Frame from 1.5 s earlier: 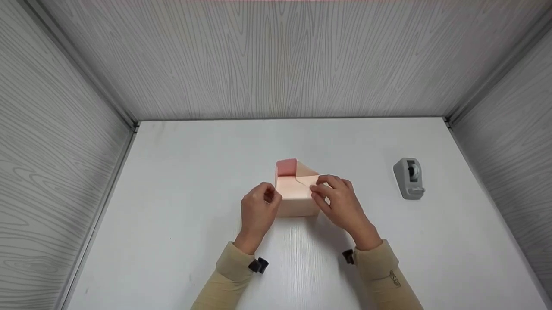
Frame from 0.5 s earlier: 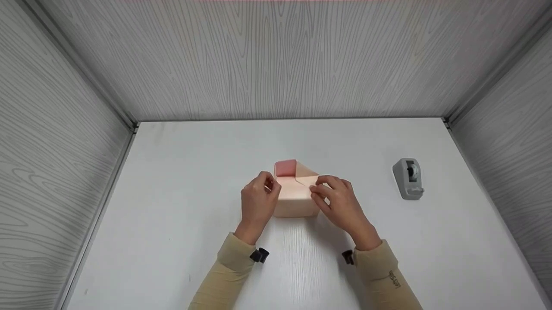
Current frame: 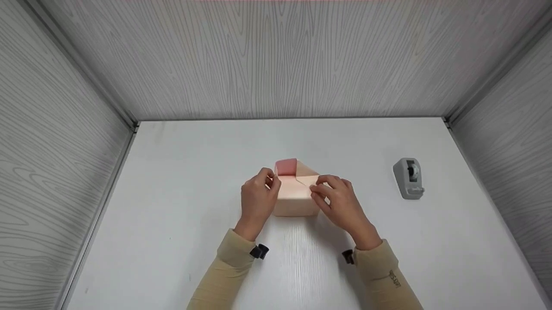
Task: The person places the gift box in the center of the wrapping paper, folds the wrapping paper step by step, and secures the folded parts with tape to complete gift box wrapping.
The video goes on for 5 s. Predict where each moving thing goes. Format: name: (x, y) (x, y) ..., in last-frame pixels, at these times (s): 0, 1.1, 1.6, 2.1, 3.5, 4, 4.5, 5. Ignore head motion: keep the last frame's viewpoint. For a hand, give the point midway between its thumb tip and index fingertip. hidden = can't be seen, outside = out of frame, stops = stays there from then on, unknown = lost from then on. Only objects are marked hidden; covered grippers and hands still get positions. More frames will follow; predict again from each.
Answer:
left hand: (271, 174) (272, 167) (272, 179) (276, 183) (282, 186) (291, 186) stops

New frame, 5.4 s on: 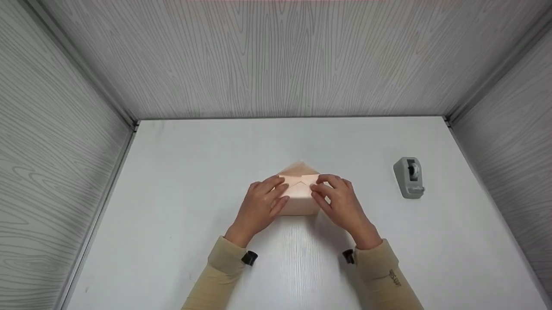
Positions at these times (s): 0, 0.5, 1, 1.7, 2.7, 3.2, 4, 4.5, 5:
left hand: (285, 187) (288, 183) (280, 165) (284, 169) (289, 166) (291, 165) (295, 173) (295, 188) (293, 191)

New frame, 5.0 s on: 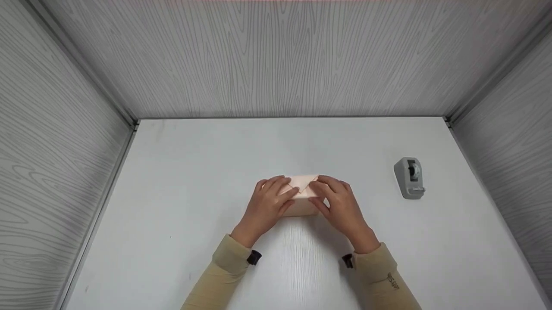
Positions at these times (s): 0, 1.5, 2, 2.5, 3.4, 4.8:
gift box in peach wrapping paper: (298, 195) (299, 185) stops
left hand: (293, 191) (289, 178) stops

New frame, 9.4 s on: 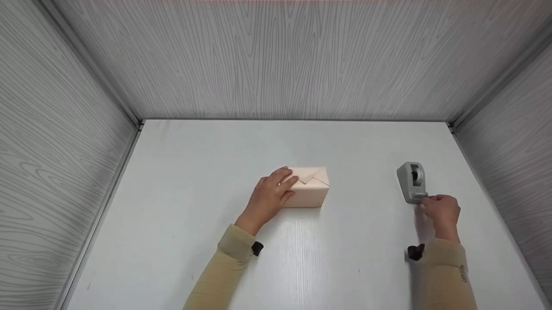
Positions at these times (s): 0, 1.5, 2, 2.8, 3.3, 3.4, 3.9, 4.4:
strip of clear tape: (423, 197) (393, 197) (340, 202) (303, 186) stops
right hand: (421, 198) (388, 195) (336, 201) (301, 188) (300, 185) (300, 185) (301, 189) (300, 193)

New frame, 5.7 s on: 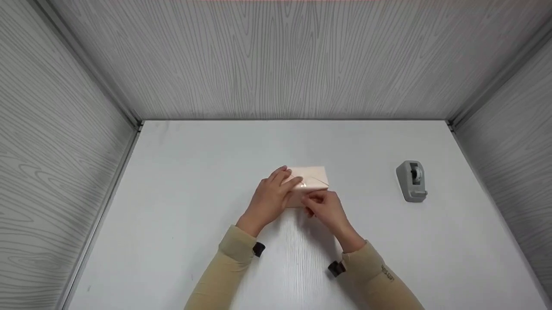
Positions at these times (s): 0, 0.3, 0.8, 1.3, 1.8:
gift box in peach wrapping paper: (304, 187) (304, 187) (304, 187) (303, 190) (302, 198)
left hand: (294, 181) (291, 181) (279, 183) stops
right hand: (299, 196) (311, 194) (324, 187) (318, 187) (315, 188)

